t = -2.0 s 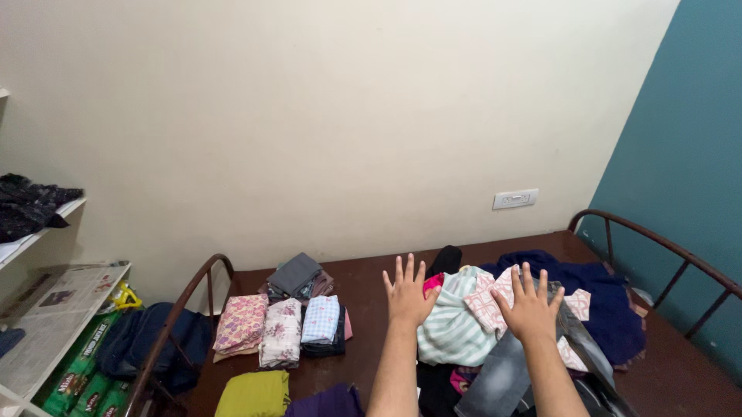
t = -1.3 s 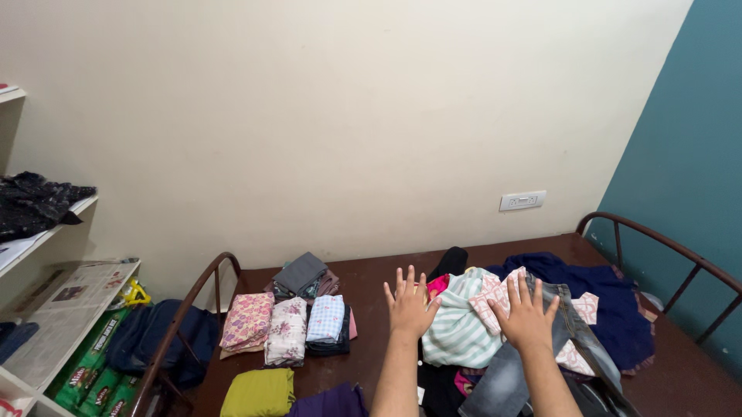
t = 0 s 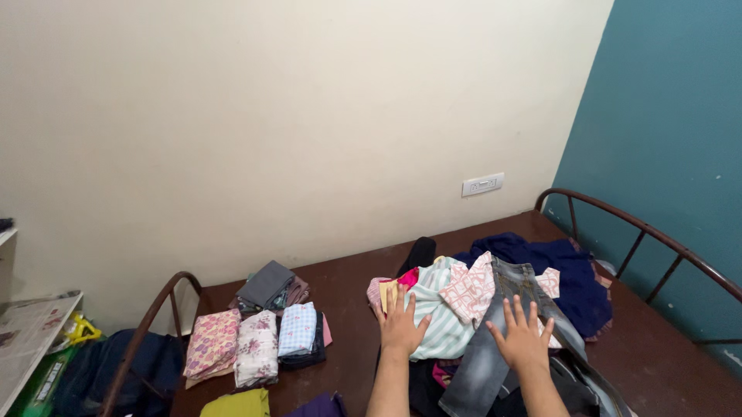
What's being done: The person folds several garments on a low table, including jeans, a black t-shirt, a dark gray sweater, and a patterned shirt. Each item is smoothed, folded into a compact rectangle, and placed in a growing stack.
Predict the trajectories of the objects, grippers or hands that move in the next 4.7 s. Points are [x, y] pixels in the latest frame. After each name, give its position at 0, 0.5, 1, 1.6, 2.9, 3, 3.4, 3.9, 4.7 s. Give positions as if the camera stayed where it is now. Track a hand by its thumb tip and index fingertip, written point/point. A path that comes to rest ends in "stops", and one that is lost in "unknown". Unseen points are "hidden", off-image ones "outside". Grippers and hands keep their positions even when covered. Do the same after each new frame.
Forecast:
faded gray-blue jeans: [516, 315] [516, 315] [516, 315] [523, 302] [496, 279] [493, 276] [484, 278] [474, 288] [411, 324]
left hand: [430, 317]/[412, 292] [452, 320]/[433, 298] [471, 322]/[452, 303] [478, 307]/[470, 302] [433, 264]/[421, 252] [425, 254]/[416, 247] [433, 246]/[422, 234] [402, 247]/[391, 243] [381, 260]/[386, 255]
right hand: [488, 324]/[507, 298] [502, 328]/[518, 305] [494, 315]/[504, 296] [482, 287]/[487, 290] [574, 274]/[541, 256] [578, 269]/[552, 251] [555, 250]/[549, 239] [545, 244]/[557, 252] [494, 275]/[489, 267]

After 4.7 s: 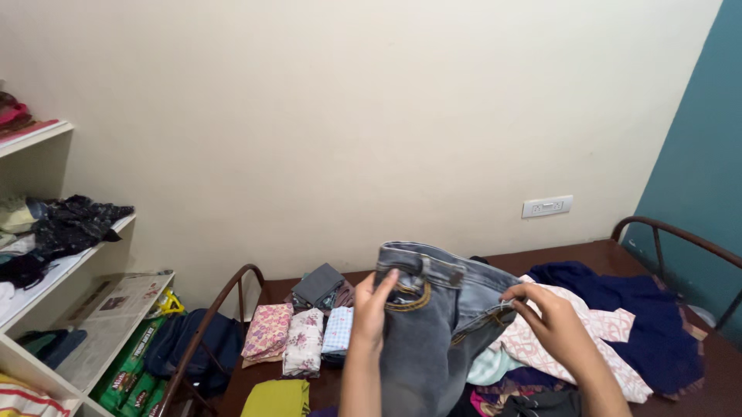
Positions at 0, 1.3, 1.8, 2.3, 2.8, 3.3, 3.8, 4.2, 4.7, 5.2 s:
faded gray-blue jeans: [431, 342] [445, 371] [468, 370] [474, 364] [483, 364] [497, 372] [506, 369] [488, 366] [486, 353] [485, 314]
left hand: [396, 273]/[403, 269] [447, 311]/[448, 302] [460, 326]/[457, 309] [463, 318]/[464, 312] [462, 305]/[467, 302] [488, 327]/[487, 318] [503, 308]/[489, 305] [490, 296]/[492, 301] [480, 288]/[472, 278] [411, 285]/[401, 258]
right hand: [511, 305]/[506, 295] [471, 325]/[467, 311] [470, 315]/[467, 308] [470, 307]/[467, 301] [472, 296]/[469, 287] [509, 324]/[508, 292] [512, 298]/[523, 278] [506, 304]/[514, 277] [499, 319]/[492, 275] [538, 258]/[544, 245]

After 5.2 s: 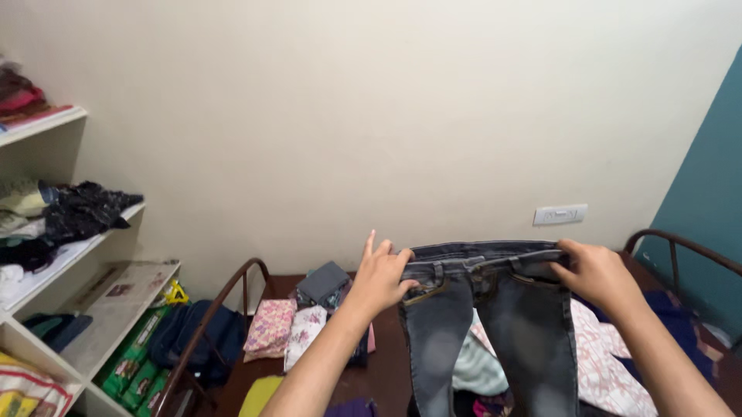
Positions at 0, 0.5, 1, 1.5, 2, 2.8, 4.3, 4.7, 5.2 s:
faded gray-blue jeans: [493, 319] [486, 286] [476, 293] [489, 313] [487, 293] [525, 257] [460, 391] [427, 415] outside
left hand: [418, 285]/[409, 258] [406, 246]/[405, 240] [459, 248]/[470, 234] [439, 245]/[458, 238] [450, 299]/[412, 262] [378, 368]/[382, 354] [276, 390]/[274, 400] outside outside
right hand: [551, 264]/[558, 251] [555, 239]/[562, 229] [478, 253]/[474, 233] [514, 231]/[542, 165] [524, 192]/[524, 177] [662, 144]/[666, 132] [583, 337]/[581, 336] [557, 373]/[556, 378] outside

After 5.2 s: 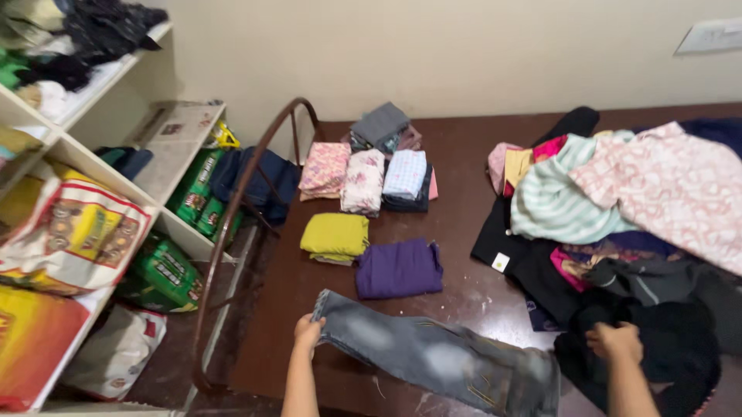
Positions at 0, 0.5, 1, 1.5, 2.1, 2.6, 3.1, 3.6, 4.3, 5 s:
faded gray-blue jeans: [446, 359] [437, 348] [457, 367] [469, 377] [498, 375] [488, 377] [472, 370] [471, 370] [493, 375] [490, 371]
left hand: [327, 312]/[325, 308] [319, 326]/[311, 325] [332, 347]/[319, 341] [377, 345]/[368, 337] [448, 412]/[437, 382] [435, 391]/[411, 357] [389, 385]/[381, 362] [385, 378]/[381, 364] [487, 416]/[480, 375] [461, 397]/[452, 373]
right hand: [592, 318]/[616, 317] [512, 357]/[522, 357] [574, 371]/[582, 369] [551, 395]/[567, 384] [530, 374]/[533, 366] [465, 365]/[465, 347] [472, 394]/[473, 370] [474, 398]/[470, 379] [493, 378]/[487, 370] [540, 382]/[564, 388]

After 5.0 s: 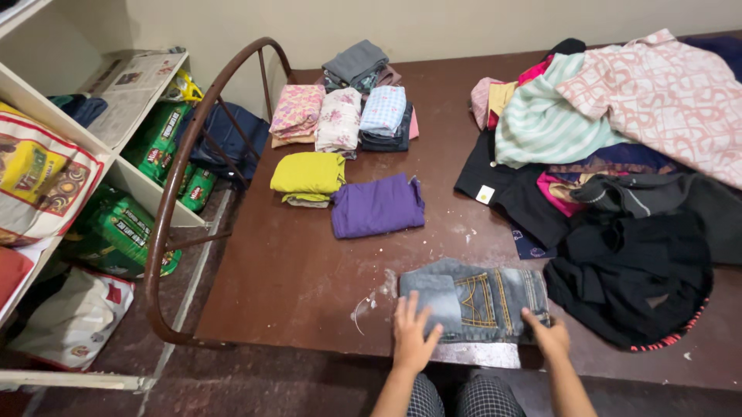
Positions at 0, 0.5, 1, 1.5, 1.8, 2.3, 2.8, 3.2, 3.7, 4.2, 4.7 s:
faded gray-blue jeans: [470, 301] [444, 300] [413, 289] [404, 298] [401, 290] [408, 285] [408, 296] [397, 270] [405, 283] [408, 285] [410, 278]
left hand: [438, 328]/[429, 304] [438, 315]/[420, 302] [460, 324]/[441, 304] [424, 334]/[420, 310] [411, 313]/[405, 286] [419, 308]/[415, 281] [395, 291]/[384, 281] [361, 299]/[372, 300] [400, 300]/[387, 304] [384, 299]/[393, 298] [395, 299]/[403, 293]
right hand: [521, 309]/[546, 315] [473, 308]/[482, 284] [451, 312]/[441, 308] [434, 292]/[437, 289] [419, 283]/[423, 284] [427, 285]/[447, 285] [422, 292]/[429, 292] [420, 314]/[401, 285] [444, 292]/[455, 277] [436, 302]/[448, 296] [433, 300]/[431, 299]

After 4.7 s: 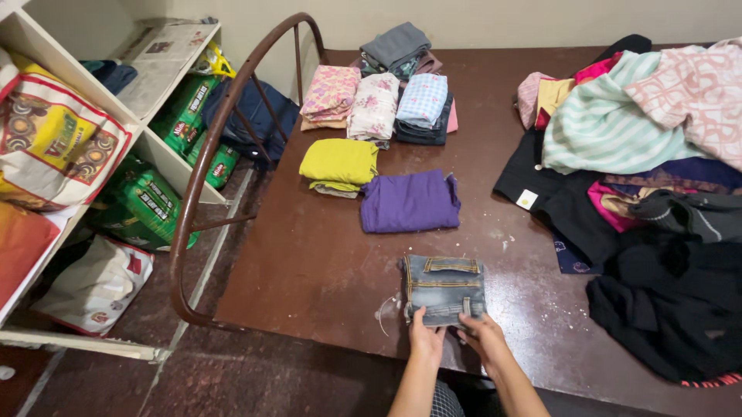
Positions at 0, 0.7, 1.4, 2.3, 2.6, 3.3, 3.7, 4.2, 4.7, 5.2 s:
faded gray-blue jeans: [444, 290] [449, 282] [378, 271] [372, 282] stops
black long-sleeve t-shirt with red lettering: [670, 307] [670, 307] [670, 307] [668, 315] [604, 343] [560, 325] [537, 288] [564, 264] [553, 302] [525, 274]
left hand: [420, 306]/[428, 300] [435, 300]/[412, 300] [374, 288]/[348, 292] [500, 366]/[478, 329] [537, 378]/[506, 323] [470, 283]/[468, 271] [453, 229]/[440, 212] [431, 186]/[426, 170] [542, 284]/[530, 243] [477, 267]/[480, 244]
right hand: [464, 314]/[461, 312] [466, 301]/[496, 288] [575, 372]/[589, 350] [567, 322]/[563, 317] [519, 356]/[515, 337] [724, 328]/[728, 309] [710, 267]/outside outside [650, 294]/[663, 264] [666, 281]/[662, 265]

